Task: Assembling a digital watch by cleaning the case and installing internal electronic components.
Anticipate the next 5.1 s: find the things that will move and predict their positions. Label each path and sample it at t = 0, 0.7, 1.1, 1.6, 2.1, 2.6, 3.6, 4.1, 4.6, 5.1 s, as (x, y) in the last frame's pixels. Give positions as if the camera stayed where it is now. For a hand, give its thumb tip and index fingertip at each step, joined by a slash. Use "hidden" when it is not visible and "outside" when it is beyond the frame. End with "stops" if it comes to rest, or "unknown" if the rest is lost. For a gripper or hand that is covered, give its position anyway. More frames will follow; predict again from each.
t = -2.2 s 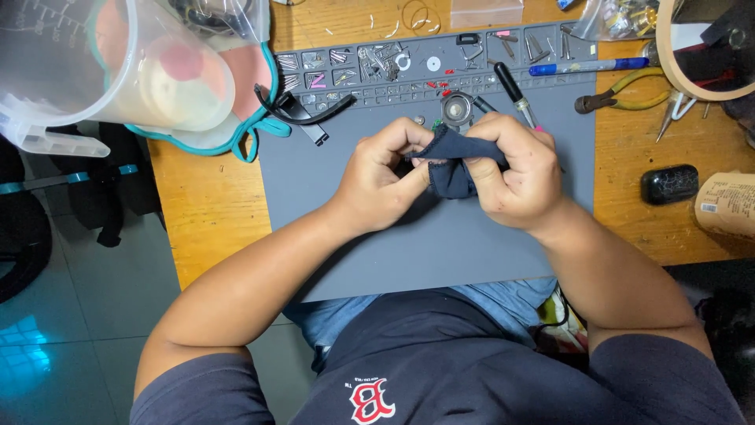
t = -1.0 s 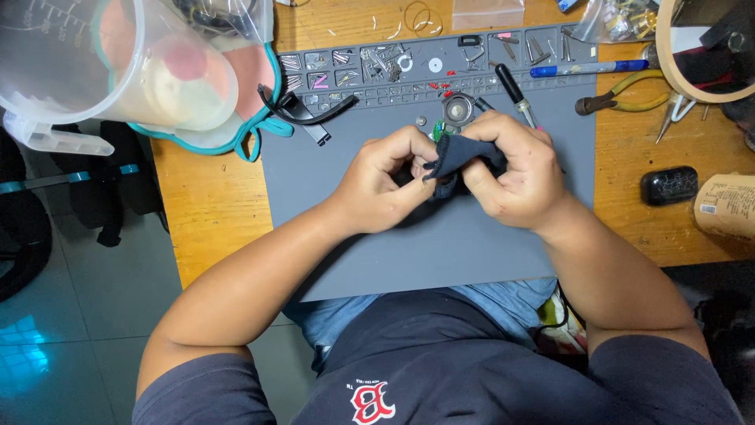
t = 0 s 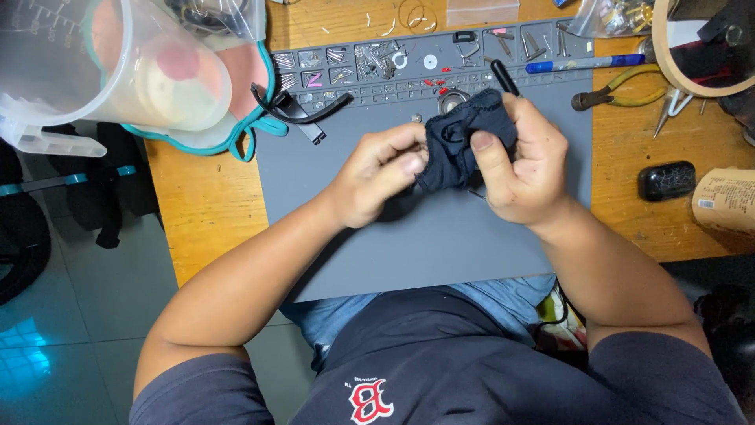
dark navy cleaning cloth: (466, 139) (444, 144) (444, 139) (448, 145) (449, 143) (451, 145) (458, 174) (459, 161) (463, 157) (454, 164)
left hand: (425, 164)/(447, 154) (393, 140)/(435, 121) (434, 159)/(430, 144) (437, 162)/(434, 160) (427, 149)/(432, 152) (440, 154)/(447, 150) (447, 173)/(437, 184) (440, 157)/(438, 149) (430, 149)/(431, 152) (431, 152)/(427, 156)
right hand: (485, 118)/(477, 123) (470, 132)/(468, 137) (465, 131)/(475, 141) (445, 149)/(461, 154) (460, 138)/(476, 149) (459, 146)/(472, 156) (462, 141)/(471, 160) (459, 130)/(472, 158) (469, 125)/(476, 153) (464, 128)/(468, 152)

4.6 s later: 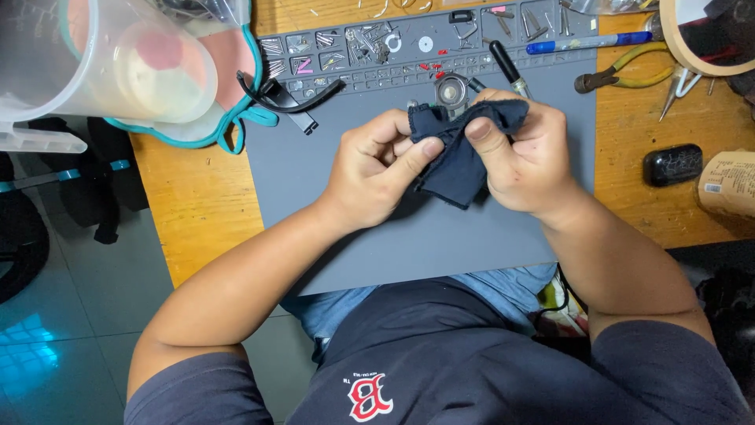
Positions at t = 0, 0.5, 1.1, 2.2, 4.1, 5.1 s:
dark navy cleaning cloth: (460, 148) (451, 155) (435, 159) (505, 131) (518, 126) hidden
thin black inner bezel ring: hidden hidden hidden hidden (396, 155) (428, 153)
left hand: (426, 140)/(427, 142) (427, 143)/(422, 147) (425, 128)/(417, 145) (378, 142)/(378, 115) (393, 182)/(405, 134) (382, 185)/(357, 112)
right hand: (466, 113)/(474, 143) (461, 117)/(465, 141) (432, 143)/(442, 150) (495, 123)/(506, 115) (467, 183)/(485, 115) (423, 170)/(440, 161)

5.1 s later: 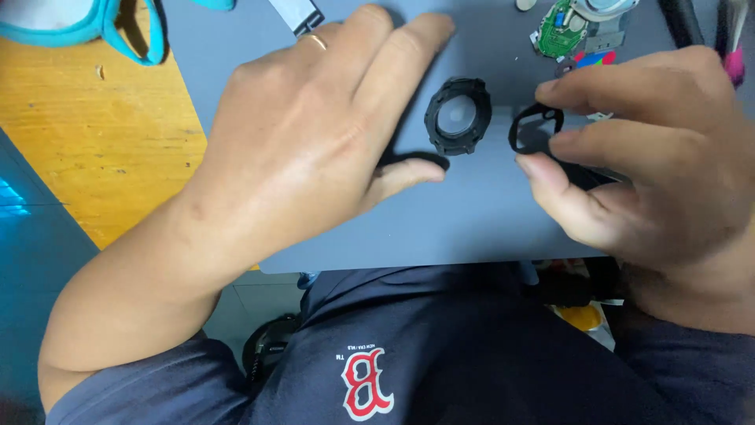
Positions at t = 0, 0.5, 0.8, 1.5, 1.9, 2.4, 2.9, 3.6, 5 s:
thin black inner bezel ring: (536, 130) (483, 123) (476, 119) (468, 122) (475, 122) (474, 122) (470, 118) stops
left hand: (442, 181)/(428, 33) (449, 159)/(443, 54) (457, 160)/(438, 57) (471, 157)/(444, 62) (477, 159)/(449, 61) (479, 160)/(449, 62) (479, 158)/(447, 65) (474, 153)/(447, 64) (477, 156)/(442, 70)
right hand: (516, 160)/(557, 153) (483, 145)/(485, 144) (472, 143)/(478, 147) (474, 142)/(476, 148) (481, 135)/(482, 151) (478, 131)/(480, 151) (475, 124)/(476, 145) (465, 129)/(467, 139) (468, 133)/(459, 140)

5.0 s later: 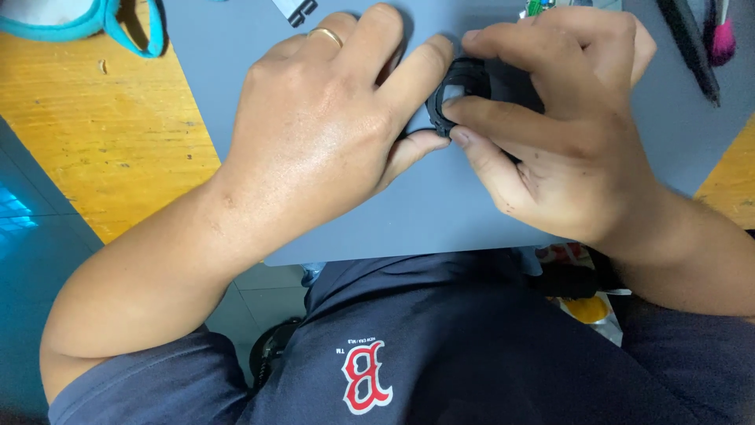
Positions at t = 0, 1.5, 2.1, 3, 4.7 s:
left hand: (470, 134)/(429, 45) (464, 139)/(432, 45) (484, 130)/(431, 56) (482, 125)/(431, 55) (463, 138)/(461, 35)
right hand: (460, 111)/(450, 117) (423, 186)/(460, 101) (436, 152)/(464, 98) (437, 151)/(460, 96) (661, 27)/(708, 13)

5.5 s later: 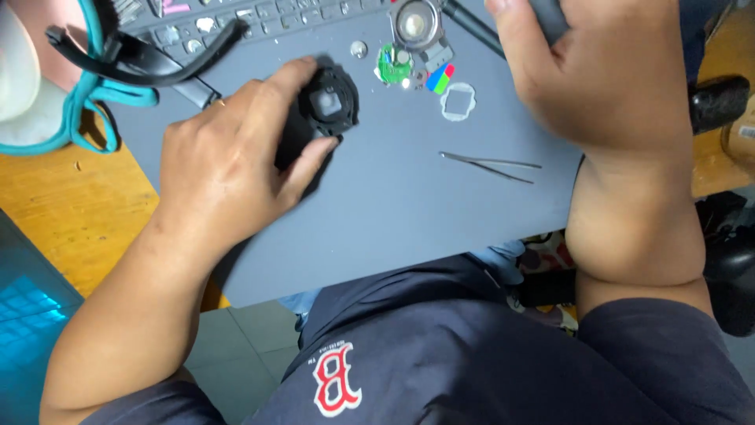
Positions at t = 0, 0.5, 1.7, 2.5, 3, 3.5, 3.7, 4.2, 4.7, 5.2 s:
dark navy cleaning cloth: (696, 41) (696, 41) (696, 41) (696, 41) (696, 41) (696, 41) (696, 41) (696, 41) outside outside
small white plastic frame: (458, 102) (458, 102) (454, 131) (430, 138) (435, 130) (435, 219) (433, 225) (410, 209) (411, 216) (406, 232)
metal tweezers: (491, 166) (491, 166) (491, 166) (491, 166) (491, 166) (491, 166) (491, 166) (604, 55) (577, 44) (577, 44)
left hand: (326, 137)/(305, 61) (322, 149)/(282, 48) (423, 238)/(429, 236) (431, 258)/(395, 255) (404, 237)/(396, 194) (428, 265)/(427, 252) (424, 263)/(415, 258) (424, 262)/(394, 248) (421, 251)/(405, 242) (421, 270)/(410, 262)

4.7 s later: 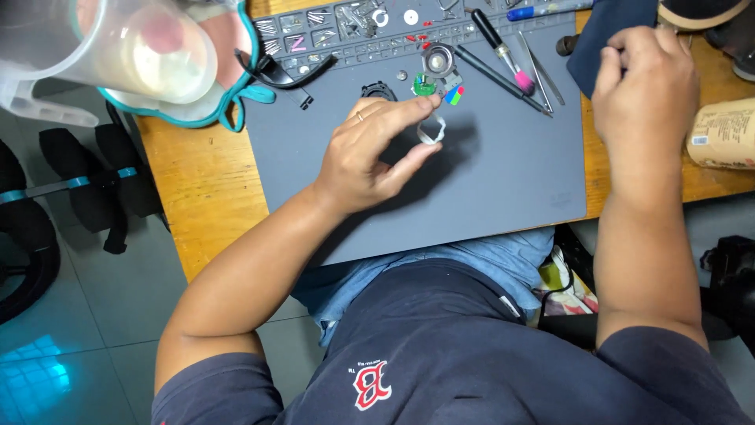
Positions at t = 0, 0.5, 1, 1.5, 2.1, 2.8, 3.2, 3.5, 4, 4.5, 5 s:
dark navy cleaning cloth: (608, 38) (607, 35) (631, 20) (468, 116) (428, 120) (429, 114) (404, 114) (401, 116) (394, 114) (406, 115) (388, 138)
small white plastic frame: (431, 130) (427, 133) (427, 138) (419, 151) (431, 140) (437, 124) hidden hidden hidden hidden hidden
left hand: (437, 144)/(427, 108) (436, 142)/(429, 115) (435, 147)/(432, 123) (439, 159)/(411, 129) (430, 159)/(413, 100) (419, 149)/(415, 102) (412, 136)/(405, 129) (411, 135)/(397, 145) (400, 133)/(399, 145) (408, 135)/(396, 147) (406, 139)/(411, 129)
right hand: (613, 53)/(618, 41) (609, 61)/(614, 63) (624, 49)/(632, 67) (487, 135)/(507, 148) (438, 123)/(432, 115) (447, 95)/(438, 106) (430, 109)/(430, 104) (427, 112)/(431, 109) (421, 122)/(424, 116) (432, 109)/(434, 109) (432, 111)/(424, 120)

